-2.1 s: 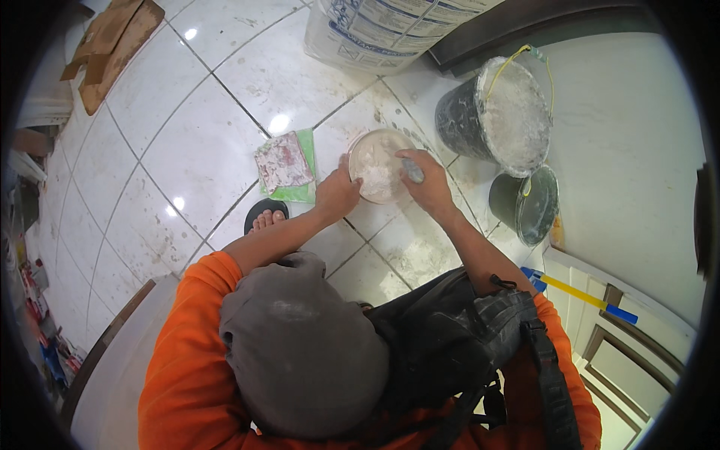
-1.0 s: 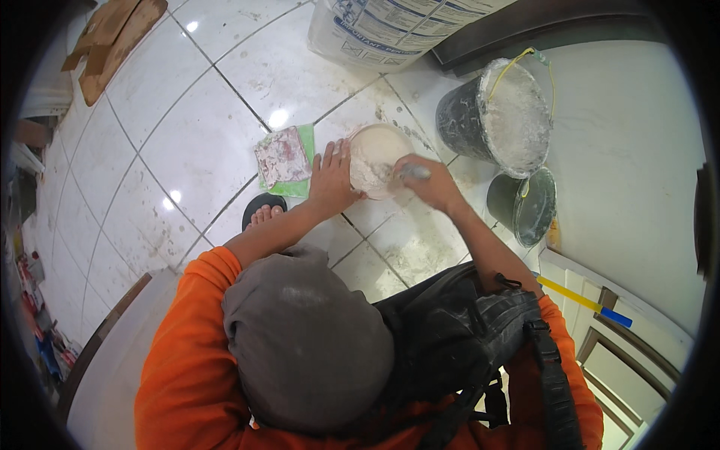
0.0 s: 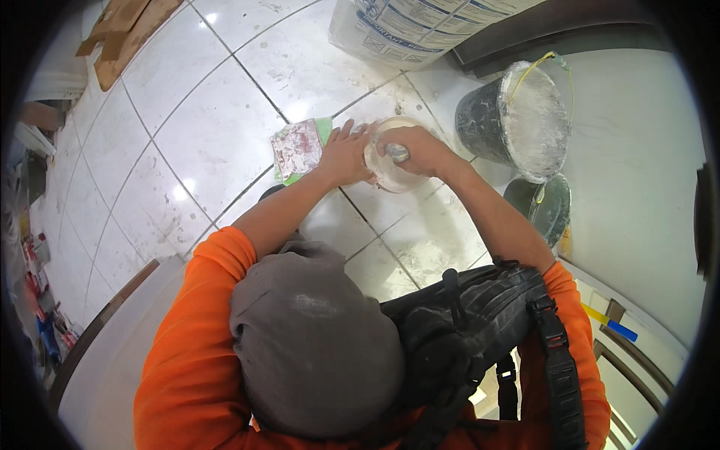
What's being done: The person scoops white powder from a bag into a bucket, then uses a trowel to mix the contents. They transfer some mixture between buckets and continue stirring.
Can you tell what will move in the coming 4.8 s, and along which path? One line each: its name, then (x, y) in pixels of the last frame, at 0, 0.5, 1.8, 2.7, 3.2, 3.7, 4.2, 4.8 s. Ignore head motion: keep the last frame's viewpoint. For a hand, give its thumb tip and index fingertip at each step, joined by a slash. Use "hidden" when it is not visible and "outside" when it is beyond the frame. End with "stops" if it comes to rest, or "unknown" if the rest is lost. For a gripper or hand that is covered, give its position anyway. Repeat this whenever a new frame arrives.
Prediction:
metal putty knife with grey handle: (395, 151) (418, 153) (430, 154) (422, 164) (417, 160) (417, 139) (389, 123) (418, 131)
red plaster-caked square scraper: (297, 148) (297, 148) (301, 147) (314, 160) (360, 207) (355, 200) (357, 197) (354, 202)
small pink bowl of plaster mix: (399, 154) (399, 154) (402, 151) (402, 151) (402, 151) (387, 136) stops
left hand: (372, 178)/(373, 122) (372, 181)/(371, 123) (302, 146)/(271, 128) (301, 137)/(304, 137) (363, 179)/(355, 179) (376, 171)/(342, 126) (379, 171)/(352, 121) (376, 175)/(352, 125)
right hand: (394, 162)/(383, 151) (411, 161)/(410, 153) (419, 159)/(419, 148) (421, 168)/(416, 155) (414, 172)/(414, 159) (428, 150)/(418, 137) (400, 132)/(389, 124) (425, 144)/(418, 132)

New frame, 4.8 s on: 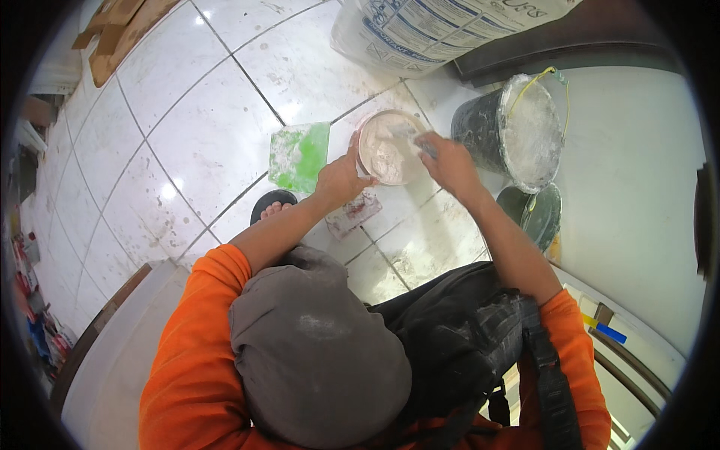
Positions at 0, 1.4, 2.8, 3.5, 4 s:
metal putty knife with grey handle: (419, 141) (416, 174) (419, 187) (416, 157) (414, 158)
red plaster-caked square scraper: (352, 209) (332, 154) (373, 208) (352, 193) (356, 211)
left hand: (374, 182)/(352, 131) (349, 120)/(337, 120) (377, 185)/(373, 196) (360, 153)/(350, 159) (366, 174)/(352, 175)
right hand: (425, 154)/(418, 141) (429, 194)/(421, 180) (427, 204)/(428, 203) (432, 176)/(422, 159) (433, 179)/(416, 159)

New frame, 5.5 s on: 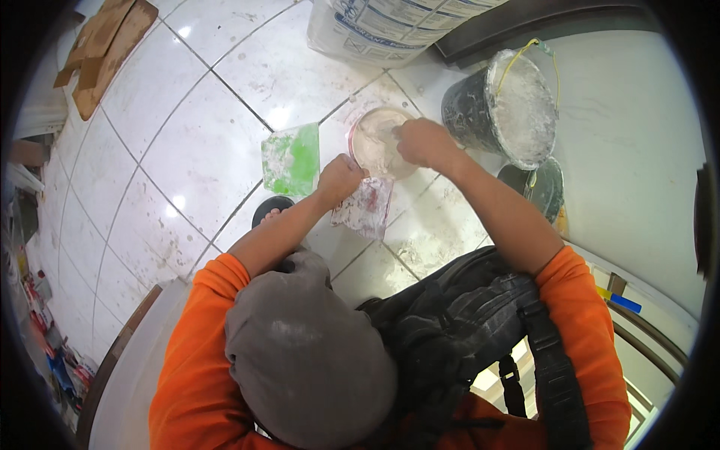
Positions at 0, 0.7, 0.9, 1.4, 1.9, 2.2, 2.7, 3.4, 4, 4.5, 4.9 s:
metal putty knife with grey handle: (393, 133) (388, 153) (395, 154) (385, 156) (402, 137) (408, 142) (413, 160) (411, 158) (431, 157) (421, 141) (417, 144)
red plaster-caked square scraper: (364, 205) (363, 201) (360, 201) (360, 199) (355, 205) (340, 205) (346, 206) (337, 208) (345, 199) (338, 202) (332, 204)
small pink bowl of plaster mix: (385, 143) (385, 143) (385, 143) (385, 143) (385, 143) (384, 145) (386, 149) (396, 137) stops
left hand: (366, 172)/(352, 171) (365, 170)/(346, 162) (361, 169)/(342, 160) (361, 169)/(342, 160) (362, 173)/(347, 173) (361, 176)/(340, 132) (364, 177)/(348, 131) (361, 176)/(361, 138) (357, 169)/(369, 146) (351, 171)/(372, 145) (347, 173)/(371, 146)
right hand: (405, 143)/(401, 138) (397, 164)/(399, 162) (405, 158)/(407, 155) (397, 168)/(391, 161) (416, 147)/(415, 144) (422, 153)/(425, 155) (417, 162)/(423, 170) (415, 168)/(416, 156) (436, 164)/(440, 165) (426, 145)/(425, 147) (426, 159)/(418, 145)

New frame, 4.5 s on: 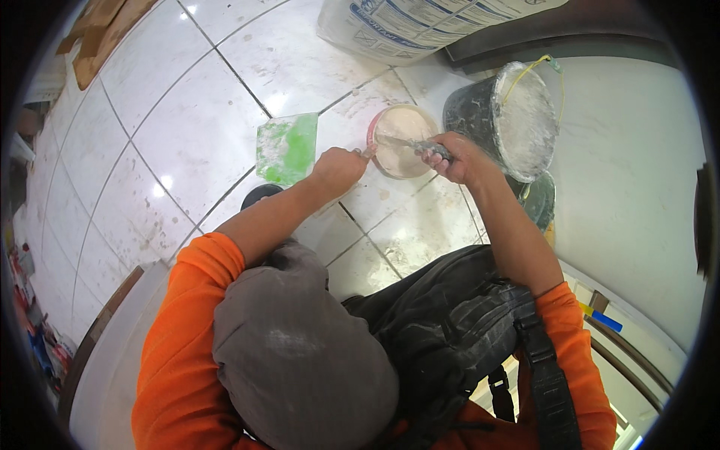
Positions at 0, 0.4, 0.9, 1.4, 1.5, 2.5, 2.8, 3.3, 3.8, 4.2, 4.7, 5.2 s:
metal putty knife with grey handle: (419, 145) (415, 148) (433, 172) (425, 176) (424, 175) (442, 157) (436, 145) (436, 135) (448, 163) (448, 170) (443, 171) (427, 156)
red plaster-caked square scraper: (329, 199) (323, 201) (315, 204) (316, 203) (315, 204) (315, 204) (314, 204) (317, 206) (317, 206) (317, 205) (319, 204) (313, 207)
left hand: (346, 169)/(369, 145) (341, 171)/(368, 145) (332, 170)/(367, 144) (330, 171)/(366, 143) (329, 172)/(366, 144) (325, 179)/(366, 144) (325, 177)/(366, 143) stops
right hand: (423, 150)/(421, 152) (422, 164)/(416, 149) (441, 199)/(436, 169) (448, 203)/(435, 179) (448, 198)/(435, 176) (451, 173)/(452, 153) (452, 153)/(463, 138) (453, 141)/(462, 127) (472, 177)/(480, 172) (470, 189)/(477, 187) (469, 195)/(472, 192) (442, 177)/(437, 157)

